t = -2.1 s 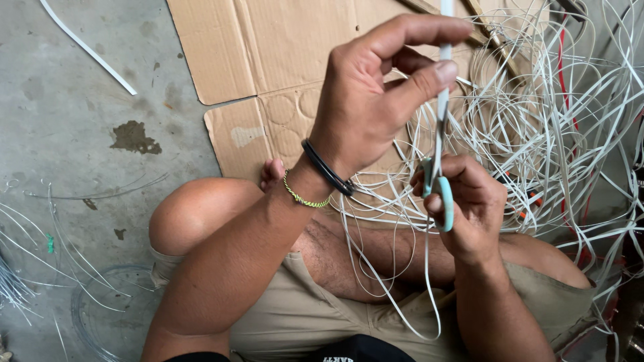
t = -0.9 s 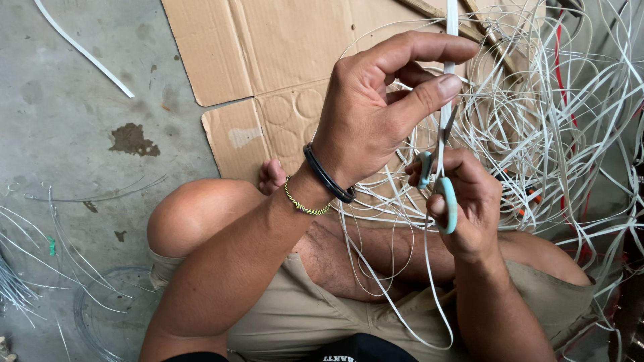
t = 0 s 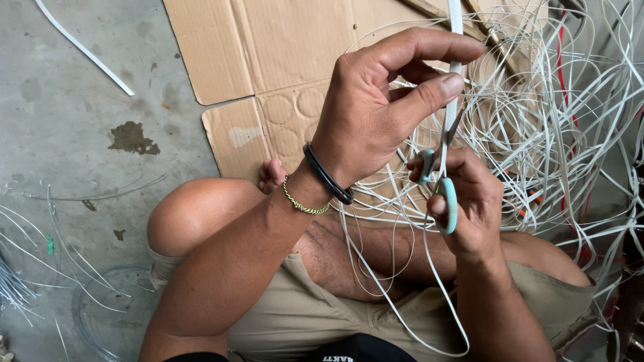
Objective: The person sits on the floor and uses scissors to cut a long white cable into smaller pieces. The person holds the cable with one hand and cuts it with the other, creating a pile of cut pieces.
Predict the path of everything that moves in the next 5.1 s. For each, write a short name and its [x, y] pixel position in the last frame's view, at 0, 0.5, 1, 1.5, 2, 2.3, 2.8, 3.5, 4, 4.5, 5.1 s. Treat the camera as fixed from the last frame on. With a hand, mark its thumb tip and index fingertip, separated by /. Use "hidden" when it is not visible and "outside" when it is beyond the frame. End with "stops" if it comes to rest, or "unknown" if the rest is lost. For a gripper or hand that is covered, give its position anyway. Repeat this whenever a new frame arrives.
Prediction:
long flat white cable: [455, 75] [436, 51] [451, 70] [447, 68] [446, 64] [450, 68] [446, 63] [452, 74] [451, 68] [446, 66] [453, 70]
left hand: [454, 83]/[464, 60] [437, 46]/[443, 17] [451, 79]/[462, 46] [450, 76]/[458, 38] [450, 69]/[457, 40] [454, 77]/[463, 46] [448, 67]/[457, 43] [457, 84]/[463, 55] [456, 79]/[462, 50] [451, 72]/[459, 42] [457, 81]/[465, 52]
right hand: [434, 201]/[429, 167] [427, 191]/[430, 182] [430, 195]/[430, 173] [431, 198]/[430, 177] [431, 194]/[434, 183] [433, 199]/[432, 183] [435, 195]/[435, 183] [433, 204]/[428, 174] [430, 197]/[430, 183] stops

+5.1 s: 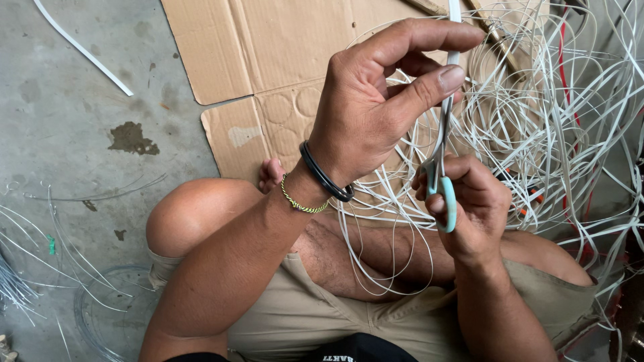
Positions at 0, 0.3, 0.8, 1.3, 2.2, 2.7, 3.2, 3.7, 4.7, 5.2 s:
scissors with light blue handles: [440, 168] [440, 166] [433, 168] [435, 173] [418, 172] [419, 172] [431, 168] [437, 170] [432, 170] [442, 172]
long flat white cable: [453, 66] [450, 63] [435, 48] [423, 50] [409, 46] [406, 46] [439, 66] [451, 76] [434, 54] [454, 76]
left hand: [457, 78]/[465, 47] [458, 73]/[463, 45] [440, 45]/[442, 11] [421, 41]/[425, 12] [406, 28]/[408, 1] [407, 26]/outside [443, 73]/[451, 43] [455, 85]/[465, 60] [435, 47]/[444, 26] [458, 81]/[466, 61]
right hand: [431, 195]/[432, 180] [434, 195]/[434, 180] [425, 192]/[429, 183] [429, 206]/[426, 179] [416, 208]/[418, 188] [417, 205]/[420, 186] [428, 199]/[421, 174] [430, 200]/[425, 169] [424, 196]/[430, 181] [433, 204]/[430, 174]

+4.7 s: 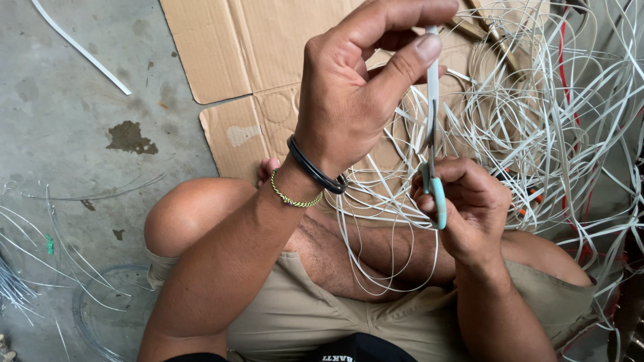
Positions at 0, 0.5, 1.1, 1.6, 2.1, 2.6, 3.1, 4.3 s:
scissors with light blue handles: [432, 169] [441, 171] [433, 171] [440, 169] [437, 169] [445, 171] [438, 169] [443, 172]
long flat white cable: [433, 52] [453, 74] [437, 54] [452, 69] [445, 61] [457, 75] [445, 58] [458, 75]
left hand: [434, 45]/[442, 24] [457, 79]/[465, 59] [438, 52]/[443, 19] [454, 81]/[460, 44] [444, 60]/[452, 32] [455, 84]/[464, 61] [446, 58]/[451, 21] [455, 84]/[462, 54]
right hand: [423, 196]/[429, 181] [433, 204]/[430, 174] [424, 201]/[427, 180] [430, 196]/[430, 179] [428, 195]/[432, 176] [435, 203]/[433, 175] [430, 190]/[433, 181] [436, 201]/[431, 175]

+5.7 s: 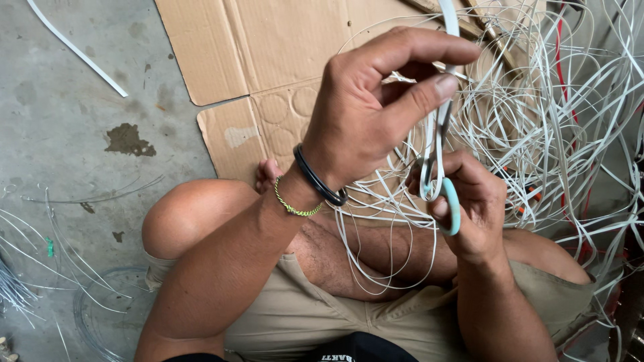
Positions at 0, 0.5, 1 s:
long flat white cable: [449, 74] [451, 70] [440, 60]
left hand: [449, 79]/[461, 58] [453, 75]/[461, 48] [440, 65]/[444, 27]

